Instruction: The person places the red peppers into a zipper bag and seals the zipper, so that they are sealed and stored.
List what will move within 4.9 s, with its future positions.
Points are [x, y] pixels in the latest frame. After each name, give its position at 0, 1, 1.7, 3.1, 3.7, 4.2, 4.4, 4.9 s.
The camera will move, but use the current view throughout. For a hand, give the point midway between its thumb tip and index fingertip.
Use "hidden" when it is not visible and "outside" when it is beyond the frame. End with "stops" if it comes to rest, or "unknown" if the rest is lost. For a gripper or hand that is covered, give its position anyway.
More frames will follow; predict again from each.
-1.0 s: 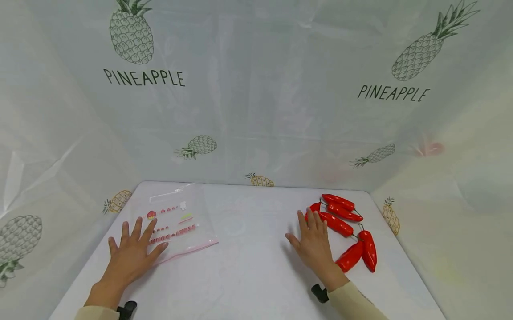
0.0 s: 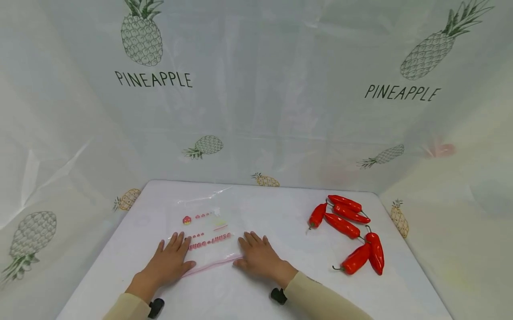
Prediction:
clear zipper bag with pink seal: [204, 232] [226, 249] [222, 250] [219, 245] [214, 241] [211, 242] stops
left hand: [190, 255] [241, 275] [243, 276] [257, 239] [241, 228] [236, 229] stops
right hand: [237, 254] [267, 258] [262, 260] [305, 251] [336, 248] [371, 253] [368, 253] [357, 249]

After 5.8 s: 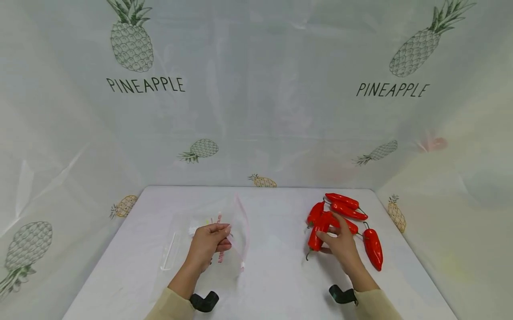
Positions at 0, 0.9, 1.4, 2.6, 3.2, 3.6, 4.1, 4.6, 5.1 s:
clear zipper bag with pink seal: [204, 246] [207, 247] [211, 246] [219, 245] [225, 247] [232, 241] stops
red pepper: [319, 231] [292, 222] [282, 219] [254, 228] [254, 228] [258, 235] [260, 234] [258, 232] [246, 240]
left hand: [229, 232] [234, 231] [239, 231] [244, 226] [250, 235] [245, 228] stops
right hand: [328, 225] [299, 214] [288, 210] [254, 221] [256, 221] [258, 227] [260, 226] stops

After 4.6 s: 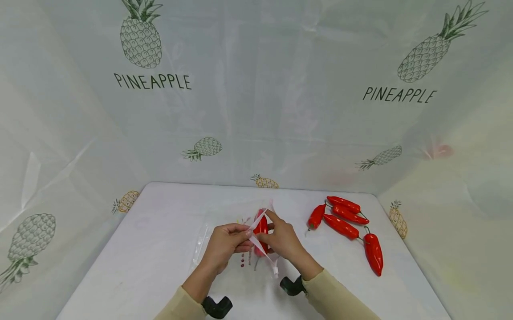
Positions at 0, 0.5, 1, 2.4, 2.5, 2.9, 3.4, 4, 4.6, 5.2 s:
red pepper: [261, 233] [248, 240] [246, 245] stops
red pepper: [374, 253] [374, 253] [374, 253] [374, 253] [374, 253] [374, 253] [376, 252] [377, 248] [362, 232] [326, 229]
left hand: [252, 233] [249, 231] [247, 230] [243, 231] stops
right hand: [261, 226] [261, 224] [266, 221] [363, 221] [370, 223] [388, 234] [380, 242] [384, 240] [369, 224] [330, 220]

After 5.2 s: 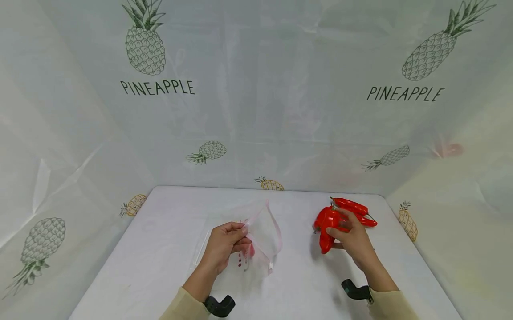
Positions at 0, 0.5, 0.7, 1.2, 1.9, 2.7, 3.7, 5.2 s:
red pepper: [329, 231] [306, 224] [297, 223] [278, 232] [269, 241] [267, 243] [259, 250] [254, 247]
right hand: [335, 223] [312, 216] [303, 216] [282, 226] [275, 235] [270, 235] [268, 221] [352, 212]

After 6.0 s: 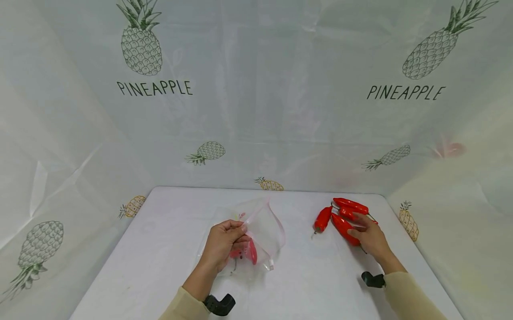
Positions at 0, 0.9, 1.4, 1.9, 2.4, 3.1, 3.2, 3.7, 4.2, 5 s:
red pepper: [345, 229] [340, 229] [335, 223] [322, 223] [312, 222] [305, 220] [304, 220] [297, 216] [277, 223] [266, 231]
right hand: [356, 225] [346, 225] [342, 218] [328, 217] [318, 217] [314, 211] [313, 211] [306, 206] [284, 214] [268, 224]

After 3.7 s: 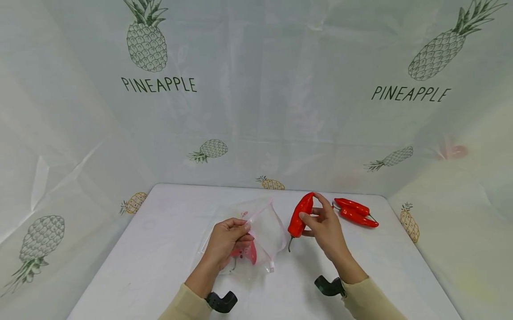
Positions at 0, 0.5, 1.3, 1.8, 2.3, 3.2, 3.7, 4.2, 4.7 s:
red pepper: [301, 215] [280, 222] [269, 230] [260, 236] [258, 236] stops
right hand: [309, 205] [287, 214] [270, 224] [268, 225] [272, 224] [320, 210] [331, 210] [334, 212] [328, 216]

